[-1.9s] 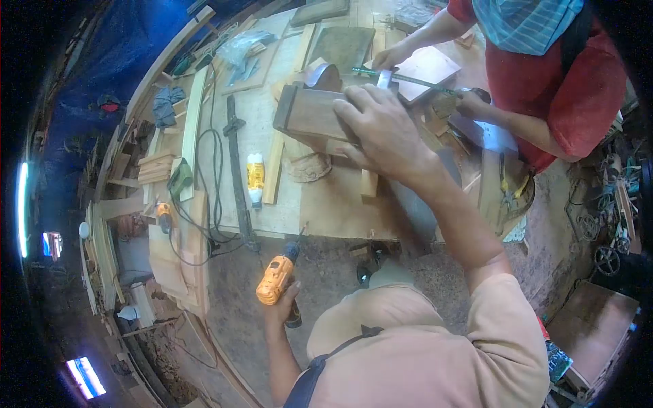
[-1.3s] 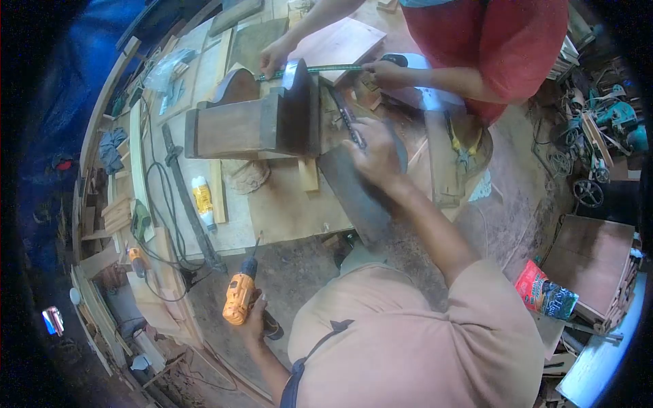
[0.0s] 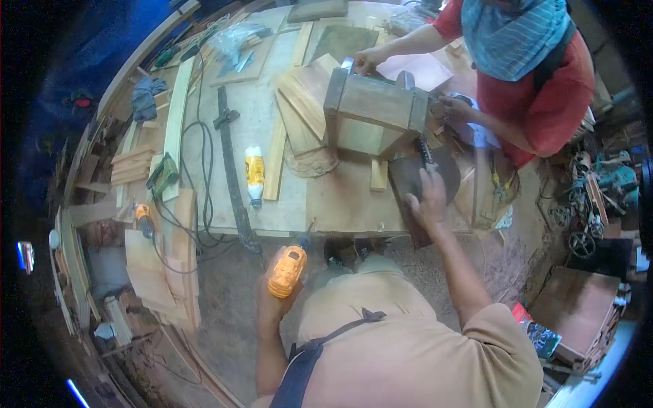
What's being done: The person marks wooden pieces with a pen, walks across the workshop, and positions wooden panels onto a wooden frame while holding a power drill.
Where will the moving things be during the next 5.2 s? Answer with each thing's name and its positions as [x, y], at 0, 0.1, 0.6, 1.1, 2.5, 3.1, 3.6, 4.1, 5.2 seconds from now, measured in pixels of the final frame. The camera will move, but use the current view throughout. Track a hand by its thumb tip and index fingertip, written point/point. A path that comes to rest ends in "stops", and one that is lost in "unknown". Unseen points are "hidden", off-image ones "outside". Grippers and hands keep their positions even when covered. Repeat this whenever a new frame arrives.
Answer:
right hand: [412, 197]/[423, 169] [403, 203]/[412, 177] [370, 223]/[379, 188] [326, 161]/[362, 103] [354, 198]/[361, 142] [364, 191]/[374, 145] [361, 189]/[369, 143] [350, 205]/[352, 161] outside/[400, 389]

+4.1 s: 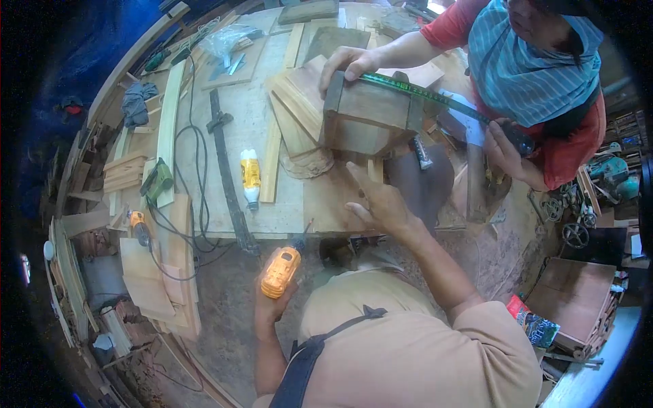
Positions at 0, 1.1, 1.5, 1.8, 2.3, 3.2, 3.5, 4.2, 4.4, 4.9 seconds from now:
orange cordless drill: [281, 270] [284, 273] [287, 274] stops
left hand: [295, 285]/[282, 257] [304, 283]/[285, 258] [306, 287]/[288, 262] [308, 286]/[290, 261] [312, 282]/[293, 260] [317, 282]/[296, 261] [316, 281]/[298, 264] [317, 280]/[299, 267] [316, 280]/[299, 267] [314, 283]/[294, 262]
right hand: [350, 205]/[352, 161] outside/[434, 370] [474, 380]/[452, 337] [475, 383]/[482, 353] [420, 211]/[434, 204] [410, 187]/[418, 181] [411, 188]/[418, 178] [402, 190]/[409, 181] [398, 190]/[404, 183] [390, 189]/[394, 183]

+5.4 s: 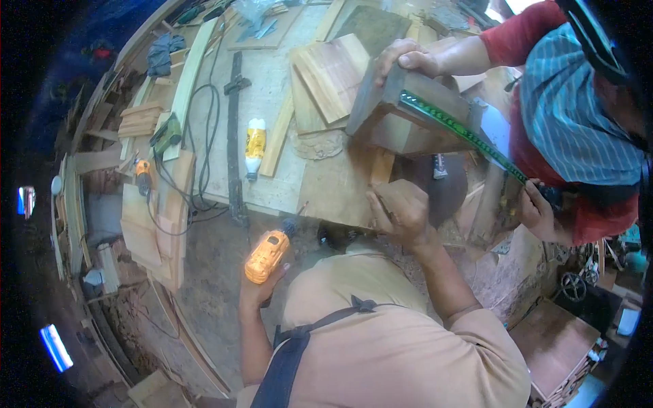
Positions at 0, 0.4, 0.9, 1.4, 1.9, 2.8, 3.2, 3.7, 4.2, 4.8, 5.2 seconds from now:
orange cordless drill: [267, 255] [269, 252] [261, 248] [238, 210] [253, 202] [372, 201] [397, 188] [400, 182] [403, 188] [411, 189] [416, 189]
dark wooden box frame: [411, 112] [411, 112] [411, 112] [411, 112] [411, 112] [411, 112] [411, 112] [408, 114] [403, 114] [403, 107] [399, 108]
left hand: [289, 269]/[274, 241] [287, 268]/[270, 238] [279, 262]/[265, 235] [244, 235]/[248, 208] [253, 233]/[274, 197] [352, 209]/[356, 191] [384, 123]/[379, 87] [419, 115]/[407, 58] [403, 113]/[393, 58] [402, 117]/[395, 59] [384, 102]/[382, 60]
right hand: [373, 195]/[378, 192] [372, 189]/[377, 184] [354, 188]/[358, 181] [328, 189]/[335, 183] [362, 226]/[372, 211] [383, 219]/[391, 198] [405, 210]/[419, 193] [414, 204]/[427, 191] [417, 217]/[430, 197] [382, 160]/[424, 102] [374, 163]/[399, 108]

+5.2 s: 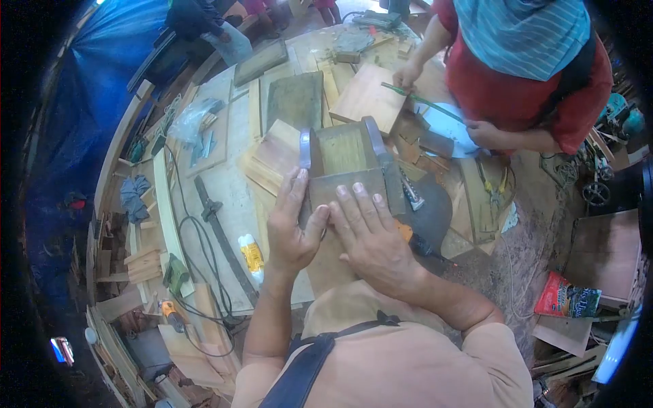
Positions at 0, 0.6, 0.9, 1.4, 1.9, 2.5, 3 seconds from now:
dark wooden box frame: [349, 175] [332, 203] [335, 208] [376, 194] [381, 199] [381, 204] [384, 197]
stack of light wooden panels: [272, 156] [272, 156] [272, 156] [272, 156] [277, 166] [283, 170] [289, 172]
left hand: [324, 207]/[303, 170] [311, 264]/[285, 236] [310, 273]/[281, 248] [271, 220]/[258, 220] [311, 204]/[278, 185] [274, 193]/[260, 190] [269, 185]/[261, 188]
right hand: [346, 253]/[339, 205] [324, 140]/[333, 135] [334, 169]/[353, 127] [390, 176]/[383, 141] [402, 187]/[410, 149] [402, 188]/[409, 151] [401, 190]/[402, 157]

